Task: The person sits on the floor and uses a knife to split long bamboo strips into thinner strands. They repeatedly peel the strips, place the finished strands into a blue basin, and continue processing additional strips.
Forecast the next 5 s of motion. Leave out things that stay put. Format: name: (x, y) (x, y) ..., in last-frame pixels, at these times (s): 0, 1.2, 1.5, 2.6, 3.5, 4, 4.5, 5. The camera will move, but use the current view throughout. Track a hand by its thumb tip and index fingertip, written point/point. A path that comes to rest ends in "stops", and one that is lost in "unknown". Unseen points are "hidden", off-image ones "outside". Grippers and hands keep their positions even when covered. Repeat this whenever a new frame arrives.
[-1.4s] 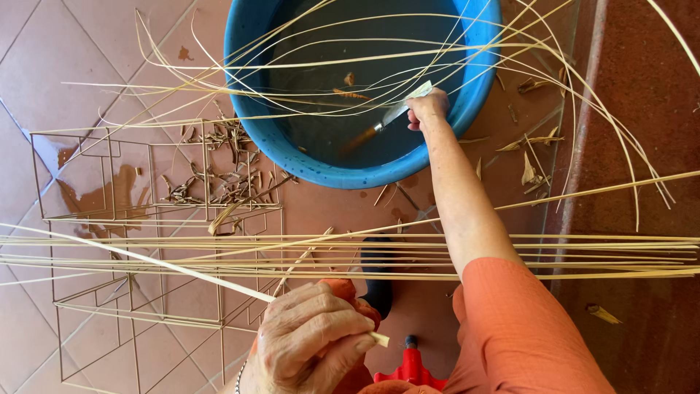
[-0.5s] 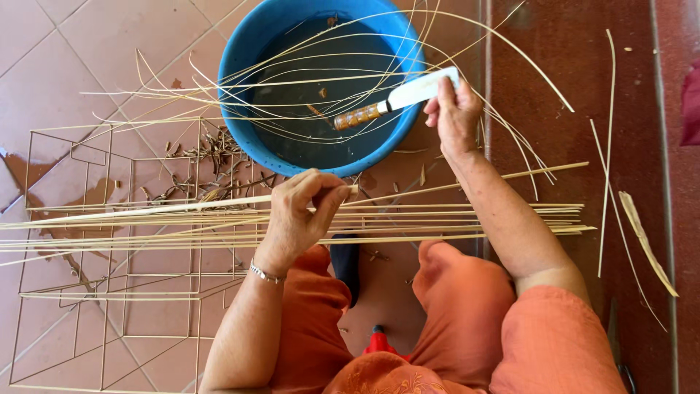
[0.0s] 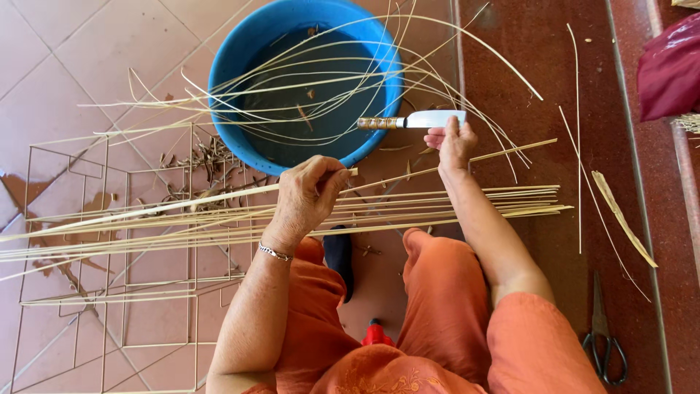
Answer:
cleaver knife with wooden handle: (411, 121) (522, 116) (496, 142) (465, 226) (465, 230) (460, 229) (470, 222) (464, 221)
long flat bamboo strip: (180, 205) (227, 196) (221, 195) (237, 206) (240, 208) (241, 209) (246, 208) (250, 216)
left hand: (345, 170)/(341, 168) (427, 158)/(422, 147) (417, 154)/(412, 151) (431, 200)/(427, 199) (433, 211)/(435, 203) (433, 215)/(434, 208) (427, 209)/(416, 210) (436, 209)/(417, 217)
right hand: (455, 114)/(444, 119) (522, 118)/(500, 109) (498, 148)/(478, 132) (491, 224)/(440, 194) (490, 238)/(440, 202) (485, 226)/(441, 209) (498, 210)/(431, 198) (489, 211)/(430, 209)

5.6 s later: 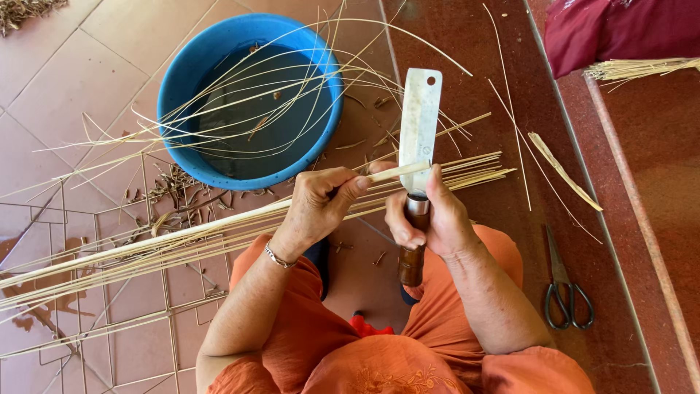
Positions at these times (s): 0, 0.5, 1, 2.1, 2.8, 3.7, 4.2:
cleaver knife with wooden handle: (417, 178) (412, 178) (409, 172) (435, 151) (478, 131) (394, 173) (417, 147)
long flat bamboo strip: (213, 224) (217, 226) (226, 221) (277, 180) (267, 159) (316, 169) (348, 141)
left hand: (367, 181)/(362, 187) (378, 177)/(371, 188) (423, 178)/(443, 140) (195, 106)/(199, 113) (56, 47)/(87, 66) (450, 140)/(421, 119) (318, 68)/(331, 79)
right hand: (441, 169)/(377, 170) (435, 168)/(379, 170) (426, 164)/(403, 183) (452, 127)/(413, 135) (504, 115)/(458, 107) (399, 149)/(396, 177) (435, 124)/(398, 128)

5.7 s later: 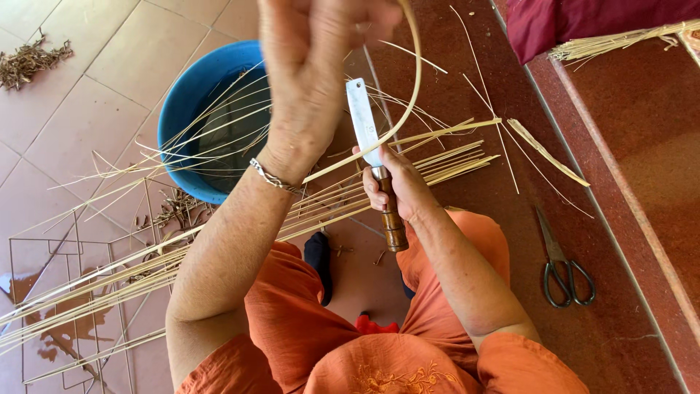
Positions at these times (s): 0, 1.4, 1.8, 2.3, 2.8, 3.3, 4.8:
cleaver knife with wooden handle: (376, 164) (404, 151) (406, 134) (343, 174) (352, 175) (350, 166) (366, 160)
long flat bamboo strip: (350, 160) (229, 158) (246, 161) (352, 144) (381, 110) (326, 112) (299, 160)
left hand: (348, 11)/outside outside outside/(24, 76) (358, 8)/(356, 17) (368, 130)/(355, 131) (336, 134)/(327, 110) (87, 99)/(93, 96)
right hand: (386, 144)/(358, 154) (415, 127)/(390, 140) (426, 117)/(382, 117) (349, 154)/(334, 168) (350, 150)/(347, 168) (355, 145)/(348, 164) (378, 143)/(342, 148)

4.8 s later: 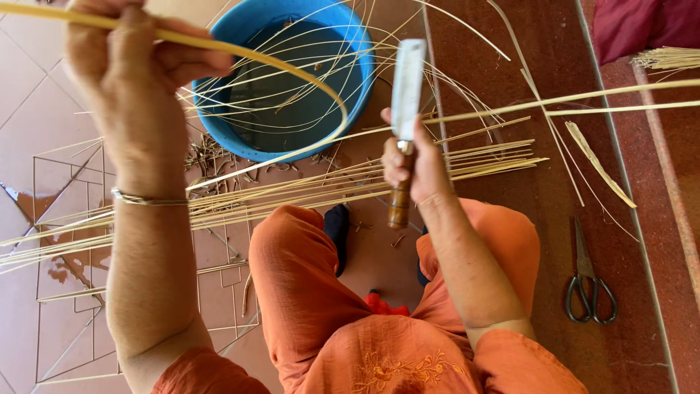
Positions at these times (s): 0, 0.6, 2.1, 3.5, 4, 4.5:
cleaver knife with wooden handle: (405, 134) (377, 155) (477, 141) (403, 153) (410, 152) (437, 155)
long flat bamboo strip: (341, 123) (384, 148) (419, 137) (391, 141) (352, 124) (322, 117)
left hand: (131, 17)/(137, 15) (534, 70)/outside (357, 142)/(348, 142) (443, 61)/(449, 82) (219, 13)/(255, 36) (30, 41)/(65, 58)
right hand: (422, 116)/(381, 117) (386, 135)/(371, 161) (499, 134)/(445, 125) (415, 136)/(402, 152) (425, 130)/(396, 134) (453, 133)/(429, 137)

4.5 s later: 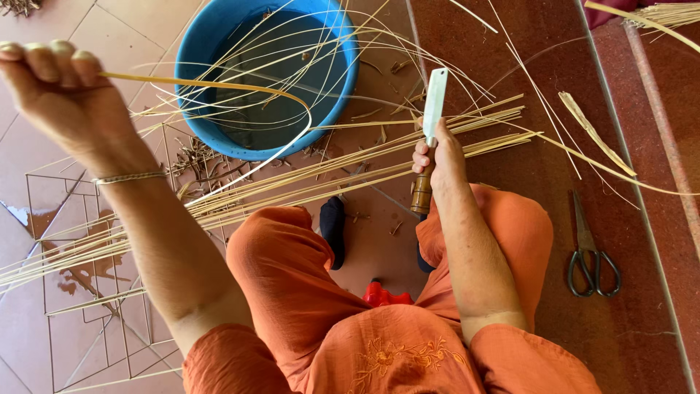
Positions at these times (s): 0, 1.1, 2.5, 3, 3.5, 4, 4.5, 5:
cleaver knife with wooden handle: (430, 140) (345, 177) (409, 193) (378, 276) (375, 262) (372, 246) (399, 204) (426, 166)
long flat bamboo strip: (306, 112) (312, 159) (382, 182) (408, 297) (292, 300) (337, 286) (327, 244) (324, 217)
left hand: outside/(32, 74) outside (348, 187)/(347, 189) (311, 250)/(313, 247) (272, 283)/(267, 267) (299, 266)/(273, 272) (256, 224)/(237, 233) (294, 206)/(273, 219)
right hand: (445, 116)/(421, 122) (355, 157)/(344, 169) (429, 180)/(383, 175) (397, 289)/(362, 268) (372, 335)/(349, 318) (408, 259)/(380, 242) (419, 203)/(381, 198) (438, 155)/(409, 153)

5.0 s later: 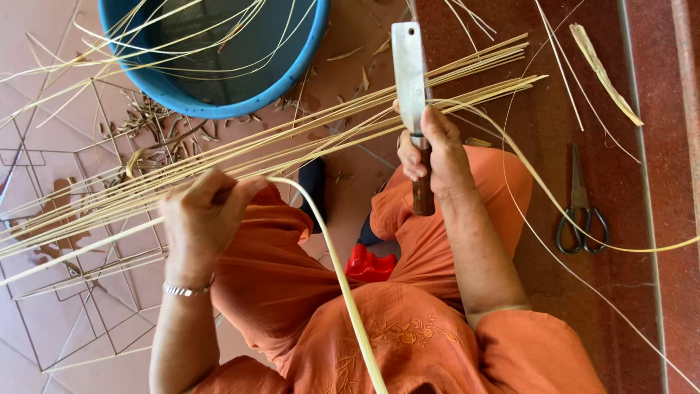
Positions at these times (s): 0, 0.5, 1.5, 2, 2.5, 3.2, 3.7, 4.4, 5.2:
cleaver knife with wooden handle: (416, 120) (364, 173) (379, 123) (375, 138) (350, 155) (349, 148) (359, 158) (360, 155) (342, 164)
long flat bamboo strip: (297, 188) (347, 183) (360, 173) (438, 122) (452, 84) (449, 136) (430, 156) (431, 152) (432, 148)
left hand: (261, 177)/(236, 195) (318, 157)/(292, 165) (289, 149)/(280, 153) (281, 145)/(277, 156) (318, 140)/(313, 153) (432, 148)/(412, 143) (462, 169)/(438, 162) (463, 167)/(444, 155) (490, 176)/(478, 158)
right hand: (430, 107)/(395, 105) (388, 166)/(342, 157) (387, 111)/(360, 114) (390, 118)/(350, 118) (364, 136)/(331, 144) (355, 145)/(353, 170) (357, 147)/(352, 167) (361, 148)/(353, 162) (356, 151)/(346, 157)

